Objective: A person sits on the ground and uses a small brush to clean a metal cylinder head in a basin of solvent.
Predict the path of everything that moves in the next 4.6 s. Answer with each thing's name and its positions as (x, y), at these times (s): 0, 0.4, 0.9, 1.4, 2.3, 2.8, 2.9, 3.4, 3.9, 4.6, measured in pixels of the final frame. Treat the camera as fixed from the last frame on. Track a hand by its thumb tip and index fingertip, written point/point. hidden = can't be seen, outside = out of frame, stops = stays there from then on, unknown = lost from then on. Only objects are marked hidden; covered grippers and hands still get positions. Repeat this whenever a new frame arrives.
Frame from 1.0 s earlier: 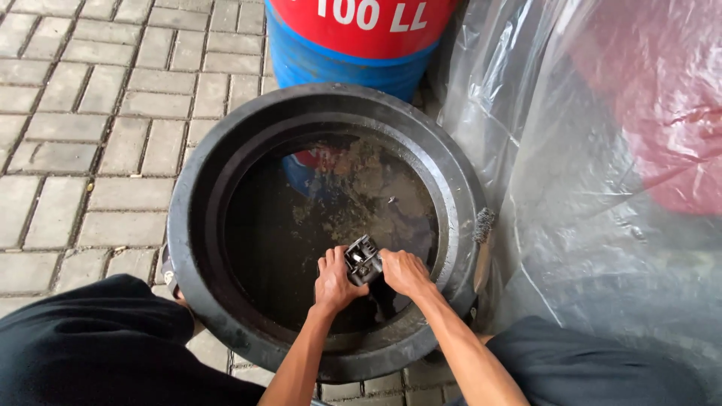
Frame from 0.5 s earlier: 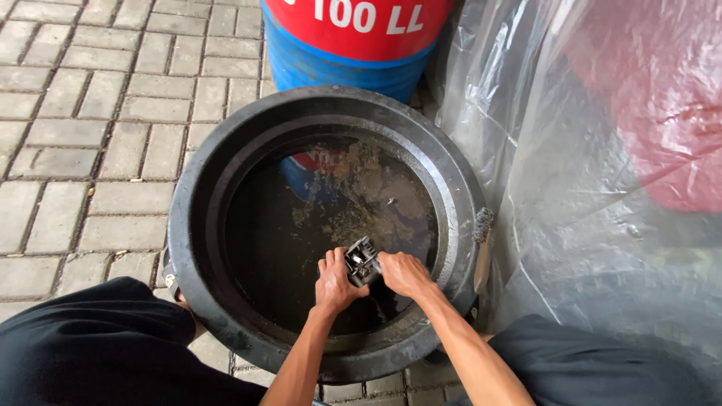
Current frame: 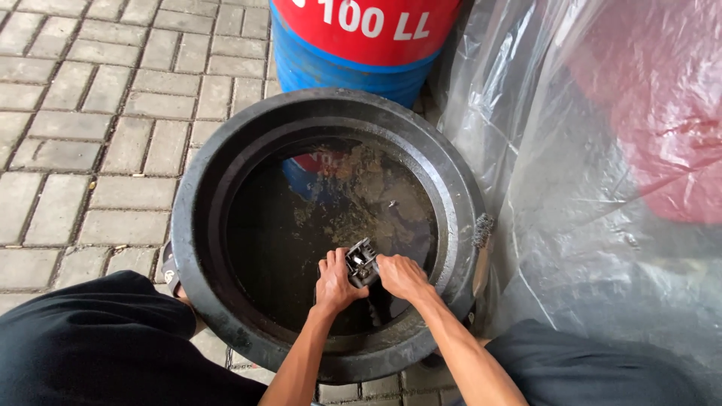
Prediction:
small cleaning brush: (372, 261) (371, 260) (372, 259) (379, 256) (371, 259) (372, 258) (375, 256) (374, 258) (377, 256) (399, 261)
right hand: (385, 265)/(382, 268) (384, 264)/(380, 268) (384, 264)/(381, 268) (390, 266)/(388, 268) (384, 268)/(382, 270) (381, 268)/(377, 266) (388, 267)/(384, 262) (387, 266)/(384, 266) (389, 264)/(385, 254) (402, 276)/(397, 280)

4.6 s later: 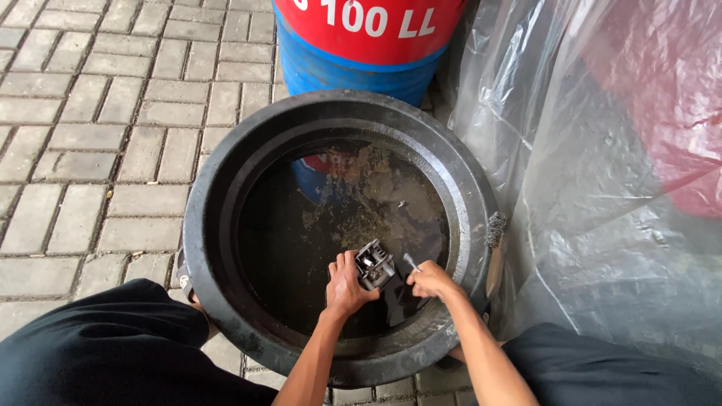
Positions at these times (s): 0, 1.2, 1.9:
small cleaning brush: (411, 263) (420, 254) (403, 245)
right hand: (414, 278)/(409, 282) (422, 271)/(416, 282) (409, 255)/(401, 259)

